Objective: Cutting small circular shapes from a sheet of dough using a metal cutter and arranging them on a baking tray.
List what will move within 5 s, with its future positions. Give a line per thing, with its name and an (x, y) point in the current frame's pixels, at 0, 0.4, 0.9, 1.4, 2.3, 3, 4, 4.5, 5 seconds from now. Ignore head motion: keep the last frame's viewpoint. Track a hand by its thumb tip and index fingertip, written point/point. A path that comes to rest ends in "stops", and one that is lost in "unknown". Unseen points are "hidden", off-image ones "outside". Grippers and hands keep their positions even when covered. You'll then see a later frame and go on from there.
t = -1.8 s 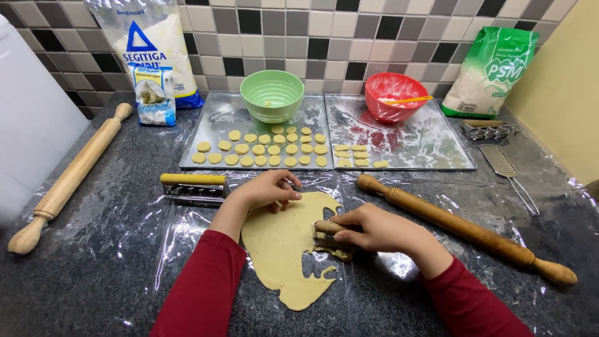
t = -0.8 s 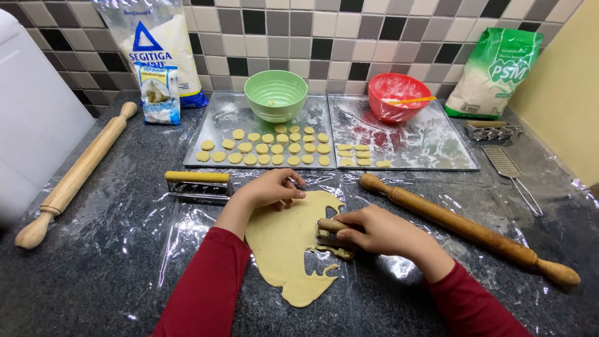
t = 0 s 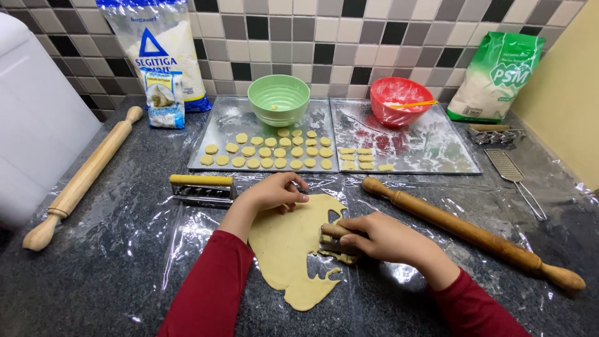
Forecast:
metal dough cutter with plain wooden handle: (344, 241) (352, 237) (386, 223) (398, 218) stops
left hand: (305, 201)/(305, 190) (305, 202)/(305, 192) (317, 221)/(319, 210) (308, 232)/(308, 221) (309, 232)/(309, 220) (324, 240)/(323, 236) (328, 233)/(318, 235) stops
right hand: (341, 238)/(334, 233) (342, 227)/(332, 224) (372, 215)/(374, 211) (339, 231)/(328, 229) (327, 238)/(329, 234) (340, 229)/(335, 227) (337, 243)/(337, 238) stops

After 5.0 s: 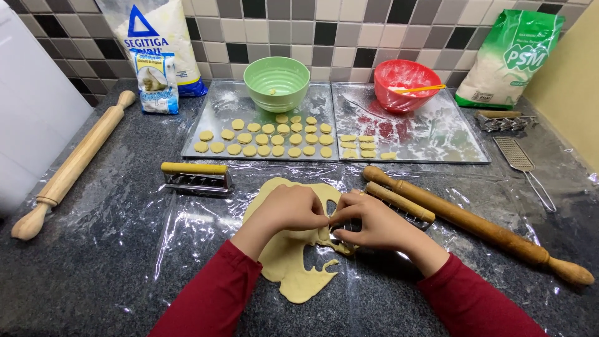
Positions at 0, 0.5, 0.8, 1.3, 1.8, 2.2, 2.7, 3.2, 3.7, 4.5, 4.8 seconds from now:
small oblong dough piece: hidden hidden hidden hidden hidden (323, 236) (323, 230) (313, 217) (323, 213) (333, 193) (343, 184)
left hand: (328, 224)/(319, 225) (328, 224)/(318, 224) (328, 223)/(317, 224) (327, 233)/(319, 229) (328, 233)/(320, 231) (327, 230)/(319, 227) (328, 234)/(320, 229) (313, 217)/(307, 215) (325, 216)/(320, 215) (332, 203)/(333, 196) (347, 191)/(346, 182)
right hand: (334, 235)/(333, 228) (336, 241)/(337, 235) (336, 237)/(331, 229) (333, 238)/(333, 232) (332, 241)/(333, 238) (334, 242)/(331, 236) (332, 243)/(334, 242) (335, 246)/(339, 244) (331, 229)/(326, 223) (338, 203)/(339, 196) (349, 194)/(351, 183)

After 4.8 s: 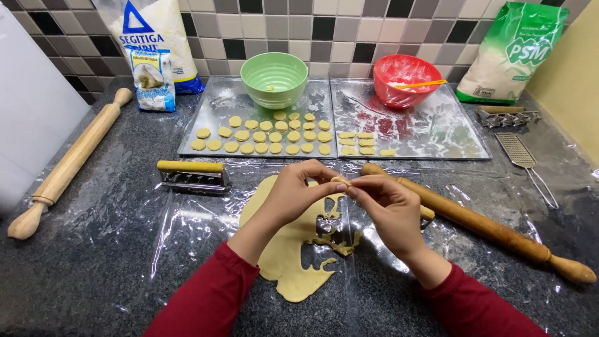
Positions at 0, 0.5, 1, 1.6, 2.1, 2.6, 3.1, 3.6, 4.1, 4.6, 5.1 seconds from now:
metal dough cutter with plain wooden handle: (424, 213) (424, 213) (424, 213) (424, 213) (424, 213) (424, 213) (424, 213) (424, 213) (424, 213) (424, 213) (393, 211)
small oblong dough piece: (341, 182) (345, 184) (341, 186) (353, 182) (350, 184) (353, 182) (349, 186) (403, 131) (385, 145) stops
left hand: (345, 189)/(344, 180) (347, 193)/(349, 180) (346, 193)/(347, 185) (345, 178)/(351, 177) (348, 187)/(350, 172) (344, 188)/(347, 163) (346, 192)/(348, 183) (334, 174)/(332, 177) (332, 175)/(329, 175) (332, 173)/(328, 172) (297, 178)/(300, 171)
right hand: (347, 192)/(350, 181) (357, 187)/(353, 176) (356, 192)/(342, 179) (356, 191)/(360, 170) (352, 189)/(353, 176) (360, 188)/(362, 163) (351, 190)/(350, 173) (408, 127)/(410, 125) (383, 141)/(385, 139) (385, 144)/(387, 142) (367, 187)/(374, 165)

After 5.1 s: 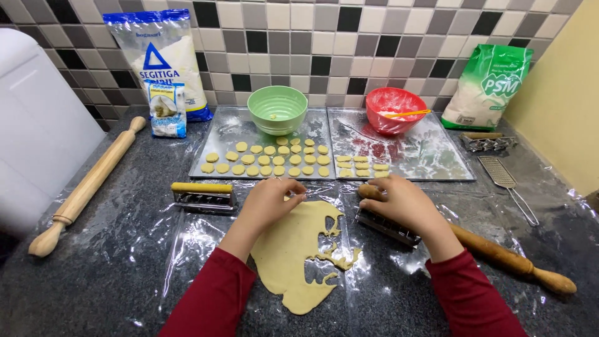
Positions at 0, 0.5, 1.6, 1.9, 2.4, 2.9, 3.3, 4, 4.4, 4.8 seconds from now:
metal dough cutter with plain wooden handle: (387, 226) (354, 209) (328, 240) (330, 240) (330, 244) (331, 244) (332, 247) (332, 245) (340, 240) (392, 233)
left hand: (300, 198)/(302, 191) (308, 231)/(312, 209) (305, 212)/(310, 208) stops
right hand: (364, 206)/(370, 186) (344, 198)/(341, 193) (323, 240)/(309, 224) (325, 241)/(313, 227) (325, 243)/(319, 234) (329, 244)/(323, 234) (329, 247)/(322, 236) (326, 244)/(318, 231) (337, 223)/(326, 216) (381, 227)/(377, 223)

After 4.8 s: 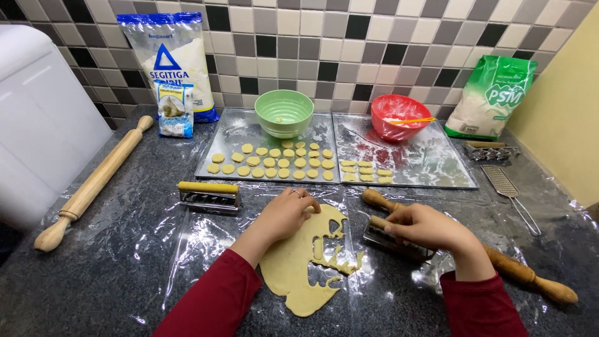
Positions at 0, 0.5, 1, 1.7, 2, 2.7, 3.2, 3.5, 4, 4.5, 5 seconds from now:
metal dough cutter with plain wooden handle: (397, 239) (409, 241) stops
left hand: (309, 217)/(314, 213) (312, 213)/(316, 213) (310, 214)/(316, 213) (308, 215)/(316, 210) (319, 249)/(315, 242) (319, 248)/(318, 245) (321, 244)/(311, 245) stops
right hand: (386, 232)/(382, 228) (326, 241)/(309, 240) (321, 251)/(317, 243) (331, 251)/(315, 237) (328, 246)/(309, 230) (330, 241)/(326, 233) (323, 250)/(324, 242) (328, 252)/(330, 245) (326, 248)/(326, 244) (329, 247)/(327, 241) (328, 254)/(328, 253)

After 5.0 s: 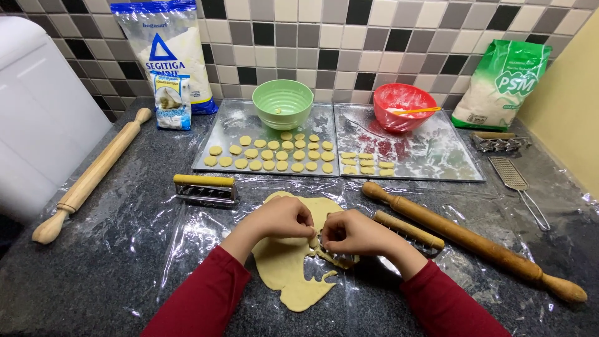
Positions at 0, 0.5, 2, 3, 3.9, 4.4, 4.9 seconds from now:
small oblong dough piece: (314, 241) (314, 241) (316, 211) (320, 201) (329, 197) (332, 193) (334, 193)
left hand: (317, 234)/(309, 235) (317, 234)/(311, 234) (315, 221)/(318, 201) (318, 214)/(321, 182) (325, 204)/(327, 192) (327, 200)/(324, 191) (335, 204)/(327, 199)
right hand: (326, 247)/(325, 246) (320, 247)/(320, 244) (327, 221)/(326, 212) (327, 212)/(314, 203) (329, 203)/(334, 179) (340, 195)/(341, 173) (336, 198)/(338, 178)

